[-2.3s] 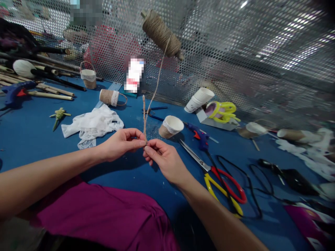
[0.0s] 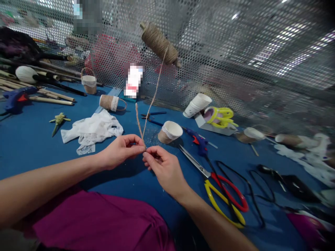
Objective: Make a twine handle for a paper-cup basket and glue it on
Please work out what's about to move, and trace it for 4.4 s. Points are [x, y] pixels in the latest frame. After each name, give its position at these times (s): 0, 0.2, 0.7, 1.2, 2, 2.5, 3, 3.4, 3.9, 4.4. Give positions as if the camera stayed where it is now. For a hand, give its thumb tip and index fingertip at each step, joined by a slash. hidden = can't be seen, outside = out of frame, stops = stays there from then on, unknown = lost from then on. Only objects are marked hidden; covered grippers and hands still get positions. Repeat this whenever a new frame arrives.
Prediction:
twine-wrapped wire handle: [139, 126] [140, 126] [142, 126] [143, 126] [144, 126] [162, 170] [159, 148] [141, 125] stops
left hand: [146, 149]/[142, 149] [146, 149]/[142, 149] [146, 148]/[142, 148] [146, 149]/[143, 150] [147, 150]/[142, 151] [158, 194]/[151, 191] [160, 178]/[152, 176] [149, 148]/[143, 148] stops
right hand: [144, 153]/[144, 155] [144, 152]/[144, 155] [141, 154]/[143, 156] [144, 153]/[144, 156] [142, 155]/[144, 158] [152, 133]/[150, 129] [139, 179]/[141, 184] [144, 152]/[146, 152] stops

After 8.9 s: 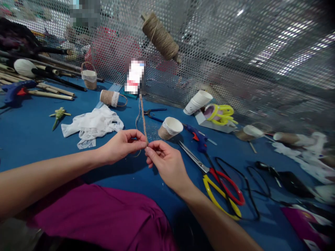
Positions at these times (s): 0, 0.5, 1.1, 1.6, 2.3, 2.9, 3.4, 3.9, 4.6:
twine-wrapped wire handle: [144, 122] [142, 121] [142, 120] [141, 122] [147, 121] [140, 122] [144, 120] [136, 122] [145, 121]

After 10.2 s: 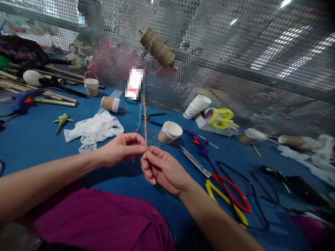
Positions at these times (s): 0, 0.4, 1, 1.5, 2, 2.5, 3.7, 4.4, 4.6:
twine-wrapped wire handle: [146, 125] [143, 123] [151, 122] [166, 134] [164, 140] [163, 141] stops
left hand: [149, 148]/[143, 149] [147, 146]/[142, 147] [148, 147]/[144, 149] [149, 159]/[145, 162] [150, 159]/[147, 162] [148, 160]/[144, 163] [149, 162]/[146, 165] [147, 161]/[144, 160] [148, 159]/[143, 157]
right hand: [145, 151]/[146, 158] [144, 149]/[145, 155] [144, 150]/[143, 157] [146, 150]/[151, 158] [149, 151]/[152, 157] [149, 152]/[150, 157] [149, 156]/[150, 159] stops

